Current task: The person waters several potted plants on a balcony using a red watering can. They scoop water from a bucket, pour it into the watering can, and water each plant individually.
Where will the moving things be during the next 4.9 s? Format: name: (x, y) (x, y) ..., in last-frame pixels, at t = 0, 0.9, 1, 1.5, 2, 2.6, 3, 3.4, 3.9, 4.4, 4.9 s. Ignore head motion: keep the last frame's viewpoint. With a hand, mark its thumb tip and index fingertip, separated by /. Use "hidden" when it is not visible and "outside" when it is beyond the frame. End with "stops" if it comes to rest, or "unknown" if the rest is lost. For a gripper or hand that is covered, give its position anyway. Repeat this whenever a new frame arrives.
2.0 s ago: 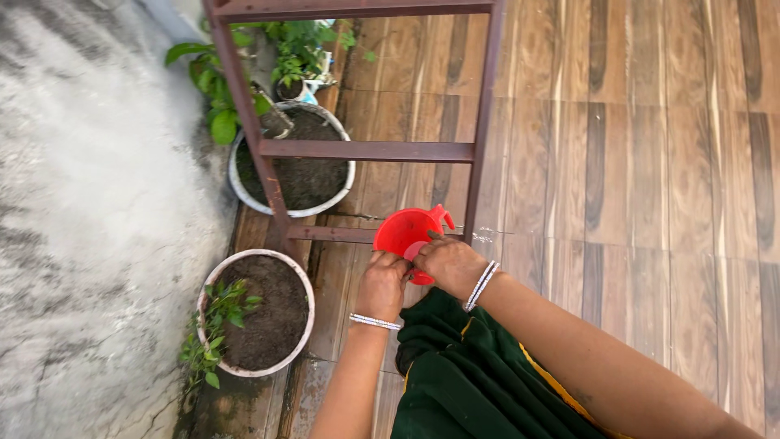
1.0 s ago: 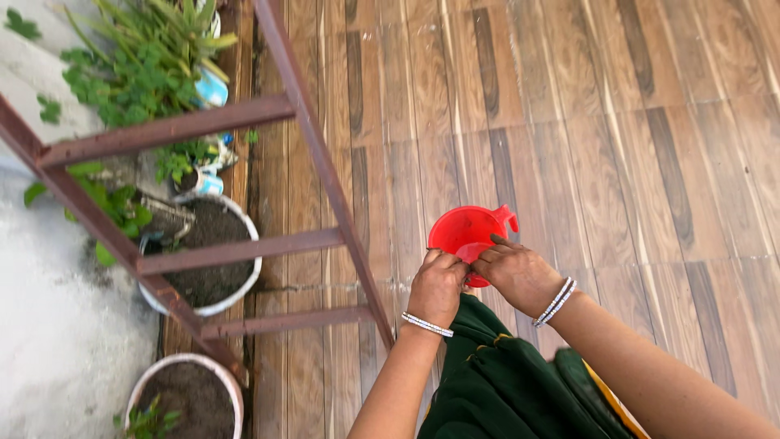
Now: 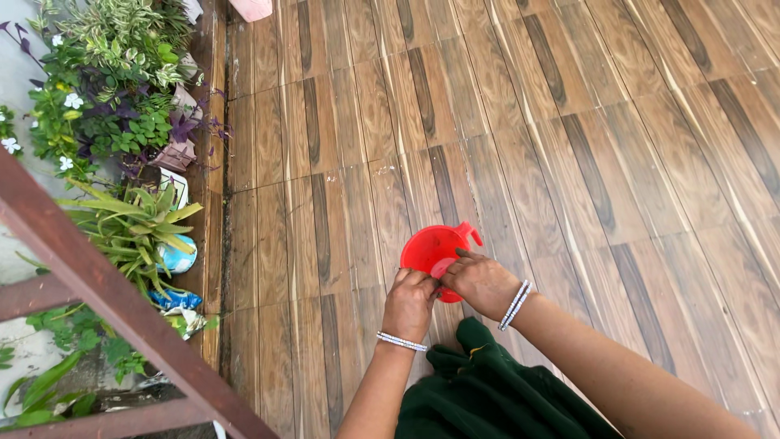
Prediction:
red plastic mug: (438, 256) (351, 96) (344, 81) (301, 40) (281, 47) (264, 9) outside (265, 20) (281, 87) (299, 140) (302, 149)
left hand: (434, 294)/(437, 284) (346, 119)/(350, 119) (339, 103)/(343, 103) (299, 61)/(303, 61) (277, 60)/(280, 61) (265, 22)/(267, 17) (264, 10)/(264, 7) (268, 25)/(266, 21) (277, 88)/(277, 85) (301, 139)/(294, 142) (299, 144)/(296, 149)
right hand: (458, 286)/(452, 281) (373, 116)/(365, 117) (366, 99)/(359, 101) (322, 52)/(314, 55) (300, 56)/(293, 59) (280, 14)/(275, 19) (276, 3)/(273, 8) (277, 22)/(272, 26) (293, 92)/(292, 96) (298, 137)/(297, 140) (305, 143)/(307, 146)

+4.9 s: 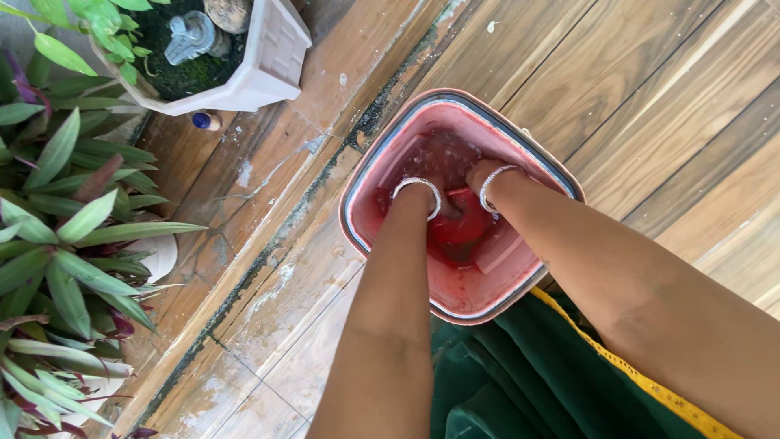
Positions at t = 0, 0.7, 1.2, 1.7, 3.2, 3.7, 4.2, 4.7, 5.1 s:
red plastic mug: (456, 219) (489, 186) (757, 209) hidden outside outside outside outside outside
left hand: (455, 224)/(445, 196) (485, 232)/(488, 236) outside unknown
right hand: (483, 195)/(482, 192) (539, 209)/(519, 192) outside unknown

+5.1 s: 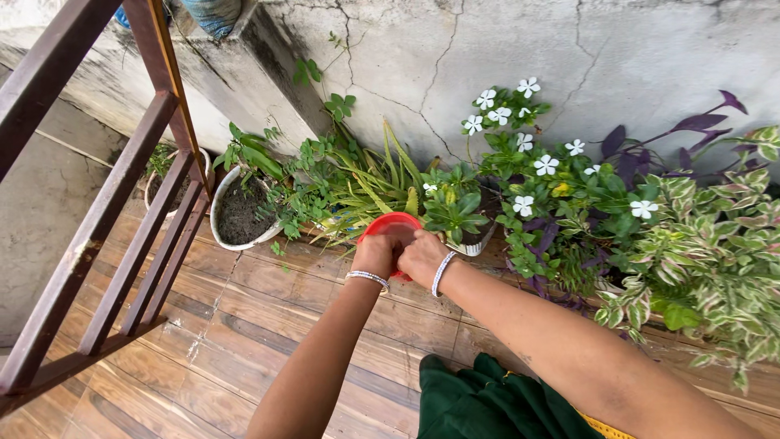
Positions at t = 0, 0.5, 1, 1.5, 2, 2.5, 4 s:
red plastic mug: (395, 241) (386, 217) (370, 182) (349, 162) (348, 170) (358, 191) (399, 175)
left hand: (394, 253)/(398, 252) (381, 253)/(380, 238) (375, 195)/(373, 187) (355, 174)/(355, 163) (356, 176)/(356, 165) (361, 183)/(360, 173) (392, 159)/(390, 153)
right hand: (410, 266)/(416, 270) (396, 239)/(402, 242) (385, 183)/(386, 185) (373, 163)/(369, 164) (373, 168)/(368, 168) (371, 178)/(370, 178) (404, 176)/(396, 155)

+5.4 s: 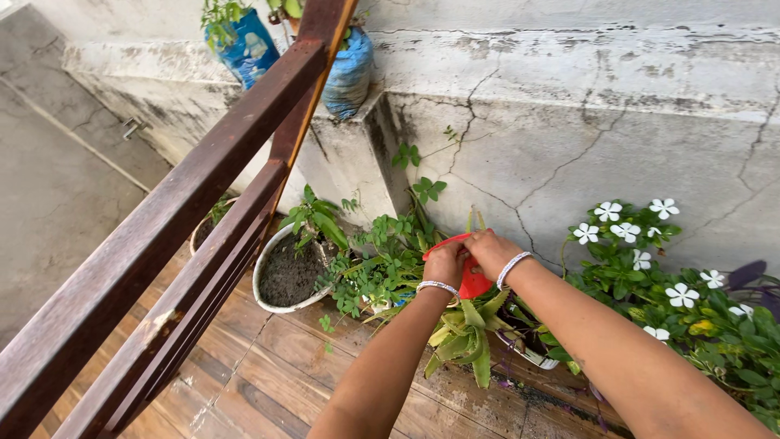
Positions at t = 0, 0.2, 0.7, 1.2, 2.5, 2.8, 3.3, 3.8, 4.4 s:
red plastic mug: (463, 263) (466, 263) (470, 265) (473, 266) (490, 237) (499, 236) (563, 267) (570, 263) (568, 272)
left hand: (465, 253)/(465, 246) (467, 251)/(465, 247) (466, 247)/(463, 242) (467, 248)/(463, 244) (468, 230)/(468, 220) (484, 230)/(484, 219) (544, 248)/(549, 238) (551, 243)/(551, 235) (548, 251)/(549, 240)
right hand: (478, 271)/(471, 249) (479, 270)/(472, 247) (478, 266)/(467, 239) (479, 266)/(469, 240) (493, 244)/(466, 206) (506, 252)/(487, 209) (568, 278)/(551, 225) (575, 277)/(556, 221) (573, 294)/(562, 233)

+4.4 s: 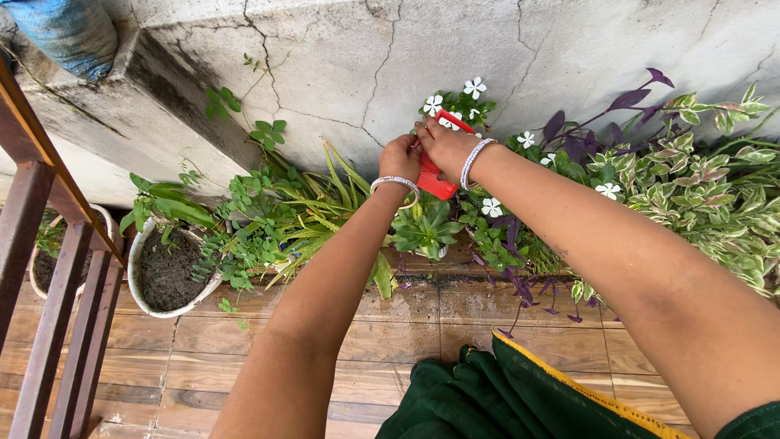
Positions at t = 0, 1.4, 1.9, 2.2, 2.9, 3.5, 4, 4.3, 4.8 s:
red plastic mug: (438, 161) (436, 168) (437, 127) (426, 130) (476, 114) (570, 198) (723, 302) outside outside
left hand: (417, 148)/(416, 137) (415, 155)/(413, 146) (414, 119)/(411, 113) (400, 122)/(399, 118) (433, 118)/(443, 115) (546, 183)/(548, 172) (715, 310)/(726, 307) outside outside
right hand: (445, 180)/(420, 125) (445, 184)/(416, 132) (433, 127)/(421, 99) (433, 142)/(410, 109) (459, 152)/(445, 104) (585, 220)/(577, 182) (737, 321)/(757, 292) outside outside

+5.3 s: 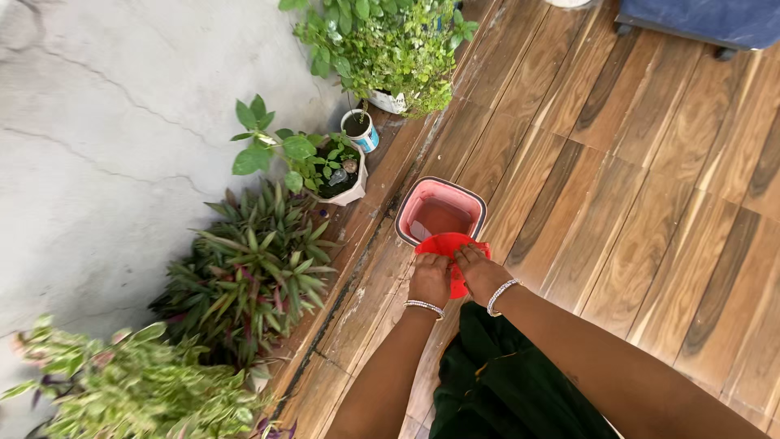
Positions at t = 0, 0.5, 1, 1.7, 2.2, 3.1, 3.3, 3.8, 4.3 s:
red plastic mug: (450, 261) (432, 254) (414, 286) (441, 232) (350, 212) (206, 258) (190, 254) (149, 267) (148, 262)
left hand: (447, 271)/(449, 263) (428, 258)/(429, 256) (409, 284)/(409, 280) (443, 256)/(445, 254) (363, 246)/(370, 241) (227, 267)/(225, 264) (208, 254)/(199, 248) (164, 261)/(149, 252) (160, 254)/(152, 246)
right hand: (473, 284)/(459, 251) (444, 276)/(437, 259) (422, 290)/(420, 281) (463, 245)/(465, 246) (379, 226)/(390, 223) (240, 250)/(237, 240) (218, 238)/(212, 232) (165, 249)/(159, 244) (160, 242)/(157, 239)

